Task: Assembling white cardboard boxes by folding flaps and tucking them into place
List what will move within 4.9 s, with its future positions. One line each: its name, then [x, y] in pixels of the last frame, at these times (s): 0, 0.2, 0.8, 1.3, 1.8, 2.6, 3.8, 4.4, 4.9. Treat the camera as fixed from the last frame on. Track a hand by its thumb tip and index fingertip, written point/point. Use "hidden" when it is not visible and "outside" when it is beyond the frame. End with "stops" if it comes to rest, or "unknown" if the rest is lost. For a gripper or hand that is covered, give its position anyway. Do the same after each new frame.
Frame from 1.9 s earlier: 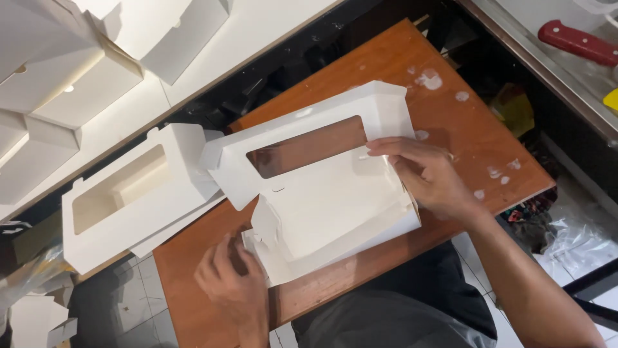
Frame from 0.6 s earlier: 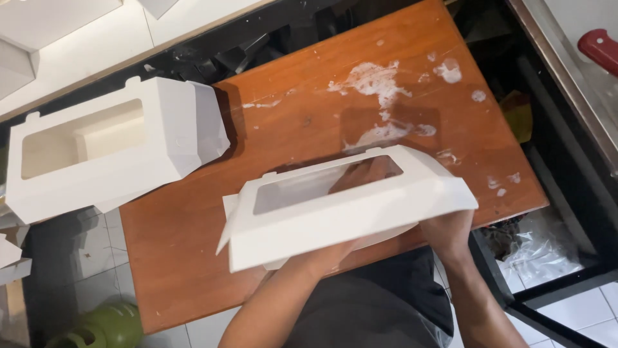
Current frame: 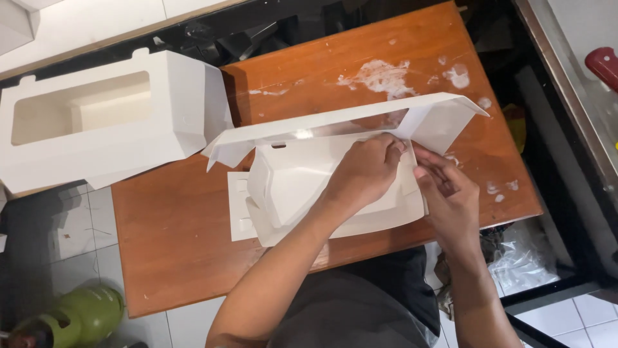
white cardboard box with window lid: [333, 169] [333, 169] [332, 166] [331, 183] [329, 178] [333, 156] [332, 169] [286, 190] [280, 193]
left hand: [395, 148]/[397, 154] [396, 153]/[399, 151] [406, 167]/[398, 154] [417, 180]/[425, 186] [410, 158]/[411, 145] [408, 159]/[398, 167] [402, 163]/[399, 159] [340, 141]/[342, 152] [336, 143]/[340, 156]
right hand: [417, 170]/[420, 152] [418, 169]/[415, 154] [415, 159]/[415, 161] [418, 165]/[408, 161] [417, 170]/[404, 164] [414, 168]/[414, 159] [413, 153]/[413, 156] [352, 142]/[352, 149] [352, 149]/[353, 148]

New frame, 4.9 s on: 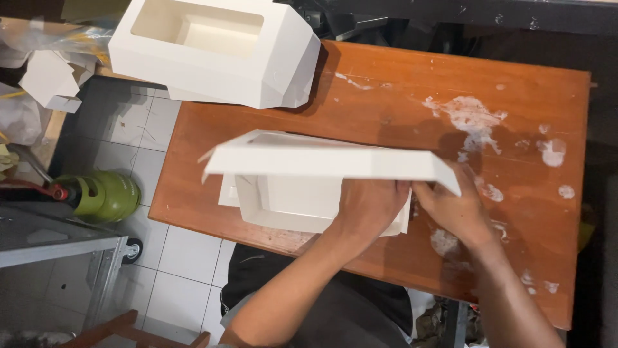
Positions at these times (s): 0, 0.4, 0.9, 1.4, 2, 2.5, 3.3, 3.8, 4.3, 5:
white cardboard box with window lid: [323, 179] [318, 176] [314, 179] [315, 175] [321, 178] [322, 159] [315, 179] [310, 176] [313, 181] [316, 184]
left hand: [399, 159]/[395, 173] [397, 166]/[391, 182] [396, 176]/[387, 194] [394, 178]/[386, 197] [391, 166]/[390, 178] [383, 183]/[375, 191] [384, 217]/[382, 214] [392, 233]/[390, 212] [384, 228]/[378, 228] [376, 239]/[372, 234]
right hand: [410, 172]/[411, 172] [400, 173]/[409, 182] [410, 175]/[404, 185] [406, 176]/[406, 188] [415, 188]/[418, 191] [416, 179]/[412, 184] [397, 216]/[394, 215] [391, 210]/[402, 238] [392, 213]/[392, 239] [394, 225]/[401, 249]

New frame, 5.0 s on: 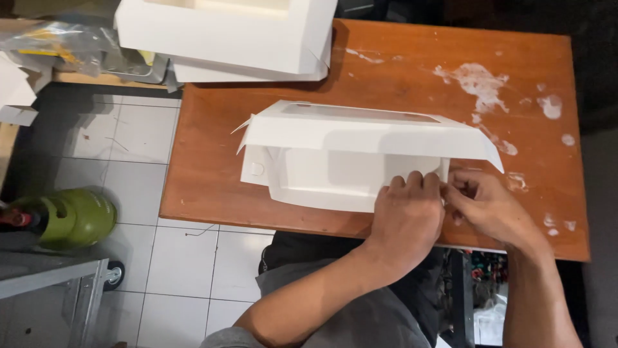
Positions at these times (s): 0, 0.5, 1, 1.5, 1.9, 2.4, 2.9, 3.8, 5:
white cardboard box with window lid: [359, 155] [353, 156] [350, 153] [351, 160] [352, 160] [357, 156] [428, 161] [422, 164] [436, 156]
left hand: [435, 197]/[430, 192] [436, 188]/[431, 188] [440, 175]/[430, 185] [440, 172]/[431, 181] [437, 187]/[429, 187] [440, 184]/[426, 185] [376, 198]/[387, 183] [352, 214]/[386, 120] [354, 221]/[379, 168]
right hand: [443, 184]/[454, 206] [442, 183]/[434, 193] [441, 190]/[438, 191] [443, 185]/[435, 192] [440, 190]/[438, 208] [460, 185]/[450, 201] [544, 172]/[528, 190] [455, 207]/[467, 170] [457, 176]/[473, 133]

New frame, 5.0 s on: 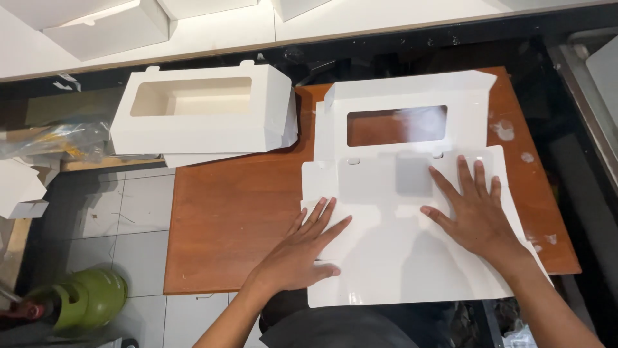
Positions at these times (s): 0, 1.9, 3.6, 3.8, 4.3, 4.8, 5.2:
white cardboard box with window lid: [406, 193] [482, 179] outside outside outside hidden hidden
white cardboard box with window lid: [201, 108] [201, 108] [198, 112] [199, 110] [209, 109] [322, 168] [398, 185]
left hand: [336, 270]/[351, 217] [360, 191]/[376, 174] [195, 167]/[194, 126] [174, 144]/[193, 115] [147, 97]/[179, 69] [281, 132]/[294, 115] [350, 127]/[394, 131]
right hand: [426, 211]/[432, 169] [473, 299]/[495, 285] [518, 108]/[516, 130] [455, 175]/[451, 187] [394, 170]/[382, 173] [399, 163]/[401, 122] [471, 200]/[453, 182]

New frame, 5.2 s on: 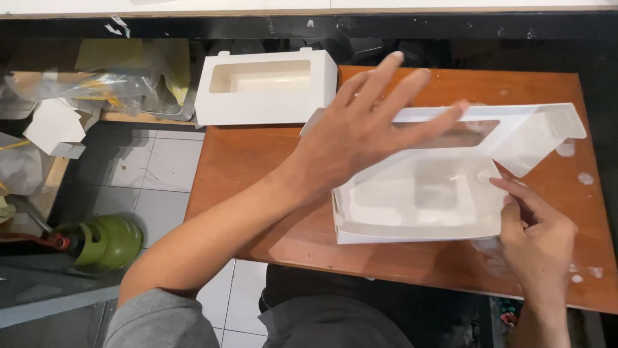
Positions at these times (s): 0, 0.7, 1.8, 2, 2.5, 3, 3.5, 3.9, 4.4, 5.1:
white cardboard box with window lid: [430, 179] [422, 196] [422, 199] [418, 199] [421, 203] [427, 205] [431, 200] [436, 204] [432, 204] [434, 164]
left hand: [397, 98]/[450, 104] [318, 191]/[325, 177] [337, 180]/[333, 176] [335, 173]/[336, 165] [332, 170]/[331, 183] [342, 174]/[336, 178] [341, 172]/[335, 174] [344, 174]/[343, 177] [347, 173]/[338, 177] [358, 142]/[346, 159]
right hand: [512, 205]/[495, 182] [480, 209]/[474, 205] [341, 171]/[359, 174] [339, 172]/[359, 174] [342, 190]/[354, 186] [345, 181]/[351, 176] [368, 174]/[366, 168] [376, 175]/[371, 166] [377, 174]/[371, 163] [364, 152]/[360, 152]

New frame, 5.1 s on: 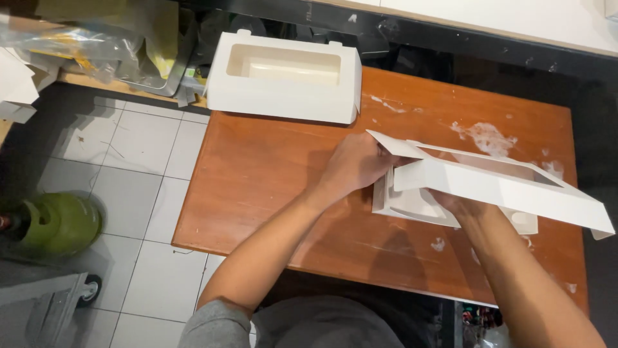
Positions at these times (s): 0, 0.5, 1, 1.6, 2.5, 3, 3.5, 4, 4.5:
white cardboard box with window lid: [473, 189] [473, 190] [471, 185] [467, 183] [465, 191] [464, 193] [456, 182] [464, 156] [463, 172]
left hand: [403, 158]/[382, 172] [390, 153]/[384, 158] [381, 160]/[381, 173] [381, 158]/[379, 170] [379, 159]/[383, 143] [376, 153]/[381, 145] [379, 157]/[370, 162] [385, 165]/[378, 168] [383, 168]/[377, 177]
right hand: [396, 166]/[388, 165] [398, 167]/[393, 167] [406, 186]/[402, 187] [387, 174]/[388, 178] [402, 164]/[407, 171] [392, 162]/[397, 172] [409, 168]/[404, 166] [393, 161]/[397, 159] [402, 172]/[411, 181]

